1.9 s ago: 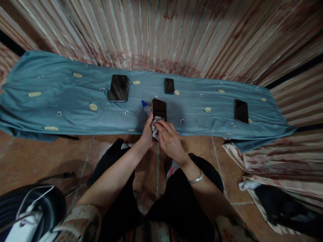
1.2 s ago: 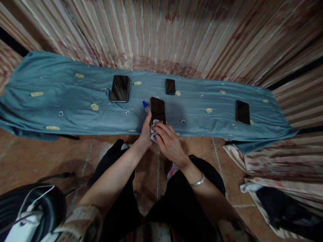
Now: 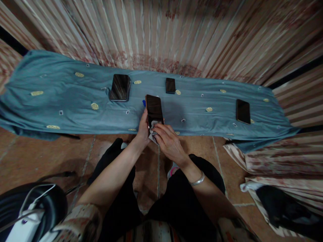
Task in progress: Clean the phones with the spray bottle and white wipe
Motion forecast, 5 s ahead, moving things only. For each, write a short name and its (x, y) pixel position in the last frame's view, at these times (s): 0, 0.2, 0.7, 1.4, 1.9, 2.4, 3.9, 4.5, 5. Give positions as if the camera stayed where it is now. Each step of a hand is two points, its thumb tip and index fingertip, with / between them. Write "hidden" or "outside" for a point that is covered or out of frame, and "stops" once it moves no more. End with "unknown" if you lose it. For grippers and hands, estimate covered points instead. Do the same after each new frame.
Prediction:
black smartphone with copper-colored rim: (155, 114) (155, 114) (155, 113) (154, 114) (155, 115) (160, 119) (163, 123) (165, 127) (166, 129)
crumpled white wipe: (154, 131) (154, 131) (154, 131) (159, 129) (160, 128) (163, 125) (161, 124) (163, 122) (165, 121)
left hand: (146, 109)/(160, 109) (147, 108)/(159, 109) (146, 108)/(160, 109) (146, 106)/(159, 112) (147, 108)/(158, 112) (154, 111)/(162, 115) (159, 116)/(163, 120) (162, 119)/(168, 120) (163, 120)/(169, 119)
right hand: (156, 134)/(149, 130) (156, 134)/(149, 130) (156, 134)/(149, 130) (161, 131)/(155, 127) (162, 130)/(157, 126) (164, 128)/(159, 122) (163, 129)/(156, 120) (165, 126)/(159, 118) (167, 125)/(160, 117)

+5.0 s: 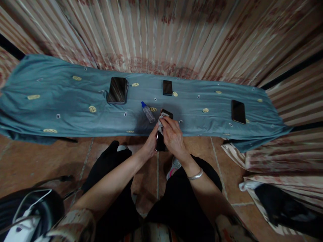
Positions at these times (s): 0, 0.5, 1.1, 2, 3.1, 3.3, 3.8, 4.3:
black smartphone with copper-colored rim: (164, 130) (165, 132) (165, 132) (162, 129) (157, 124) (156, 124) stops
crumpled white wipe: (162, 122) (165, 119) (165, 118) (168, 117) (164, 121) (163, 122) (161, 123) (160, 123)
left hand: (160, 122)/(166, 120) (164, 124)/(169, 123) (162, 124)/(168, 123) (158, 122)/(166, 123) (151, 116)/(162, 116) (151, 115)/(162, 116) (148, 115)/(159, 116) (148, 114)/(160, 114)
right hand: (164, 127)/(157, 119) (167, 124)/(160, 115) (167, 123)/(160, 115) (170, 121)/(165, 113) (167, 123)/(160, 116) (166, 123)/(160, 116) (165, 125)/(158, 118) (162, 127)/(155, 119)

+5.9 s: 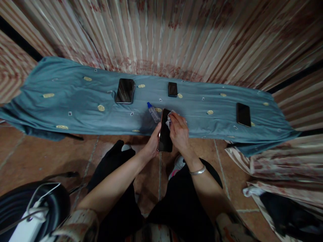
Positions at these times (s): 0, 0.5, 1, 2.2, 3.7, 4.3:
black smartphone with copper-colored rim: (166, 130) (165, 130) (165, 131) (163, 126) (160, 122) (160, 121)
crumpled white wipe: (170, 119) (170, 119) (167, 119) (163, 121) (158, 124) (157, 125)
left hand: (161, 123)/(172, 123) (161, 123)/(171, 121) (162, 122)/(170, 121) (157, 119)/(167, 116) (153, 116)/(161, 118) (152, 116)/(160, 119)
right hand: (172, 122)/(166, 115) (173, 121)/(167, 114) (169, 123)/(162, 115) (164, 125)/(158, 117) (161, 129)/(153, 121) (160, 130)/(151, 122)

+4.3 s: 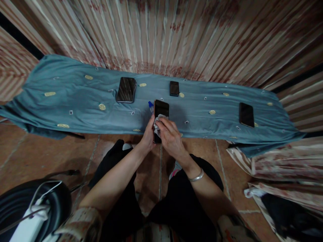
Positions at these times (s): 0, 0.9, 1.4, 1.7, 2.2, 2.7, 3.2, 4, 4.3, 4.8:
black smartphone with copper-colored rim: (161, 121) (157, 116) (154, 114) (153, 114) (151, 113) (159, 117) (160, 116) (151, 107) (150, 107) (147, 106)
crumpled white wipe: (158, 124) (154, 130) (154, 129) (151, 131) (154, 130) (157, 126) (160, 123) (157, 123) (151, 125) (154, 126)
left hand: (154, 115)/(161, 119) (148, 111)/(159, 115) unknown
right hand: (161, 130)/(152, 121) (157, 135)/(147, 128) (157, 134)/(148, 128) (154, 138)/(145, 131) (157, 135)/(148, 129) (160, 131)/(151, 123) (163, 129)/(154, 119) (159, 129)/(151, 120) (154, 132)/(146, 123) (157, 132)/(149, 123)

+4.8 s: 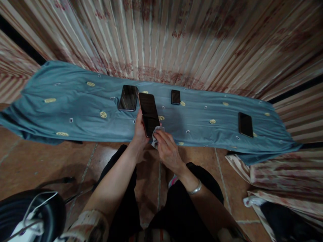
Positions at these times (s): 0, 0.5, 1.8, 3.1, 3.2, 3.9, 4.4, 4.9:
black smartphone with copper-colored rim: (149, 115) (157, 122) (158, 133) (166, 126) (166, 127) (163, 125) (161, 123) (159, 122)
crumpled white wipe: (156, 136) (163, 128) (157, 115) (171, 120) (172, 119) (169, 123) (168, 124) (165, 125)
left hand: (140, 109)/(153, 111) (150, 117)/(160, 117) (153, 126)/(159, 120) (158, 121)/(169, 117) (159, 121)/(170, 117) (156, 118)/(166, 116) (154, 117)/(165, 118) (151, 115)/(161, 116)
right hand: (159, 142)/(151, 133) (166, 134)/(157, 124) (158, 124)/(150, 113) (173, 122)/(169, 113) (174, 122)/(169, 112) (172, 124)/(165, 116) (170, 125)/(164, 117) (169, 127)/(162, 119)

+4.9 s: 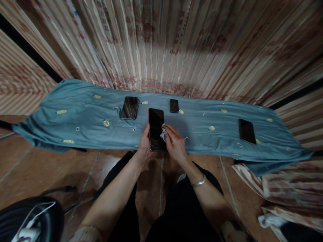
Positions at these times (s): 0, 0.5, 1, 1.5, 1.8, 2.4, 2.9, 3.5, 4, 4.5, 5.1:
black smartphone with copper-colored rim: (157, 129) (152, 127) (150, 126) (152, 127) (151, 127) (151, 127) (156, 130) (166, 139) (169, 143) stops
crumpled white wipe: (164, 132) (161, 136) (159, 141) (154, 143) (156, 142) (156, 141) (161, 137) (166, 131) (173, 128) (177, 130) (180, 129)
left hand: (150, 123)/(159, 124) (145, 121)/(155, 122) (142, 121)/(154, 122) (144, 122)/(157, 123) (142, 121)/(154, 122) (143, 121)/(156, 122) (150, 123)/(159, 126) (162, 132)/(170, 129) (171, 136)/(174, 140) (165, 133)/(172, 140) (164, 133)/(176, 142)
right hand: (167, 134)/(160, 127) (163, 138)/(156, 130) (162, 144)/(155, 135) (157, 149)/(148, 140) (159, 147)/(151, 138) (160, 147)/(152, 138) (163, 142)/(157, 133) (166, 137)/(161, 126) (175, 132)/(169, 121) (178, 129)/(174, 123) (180, 127)/(177, 125)

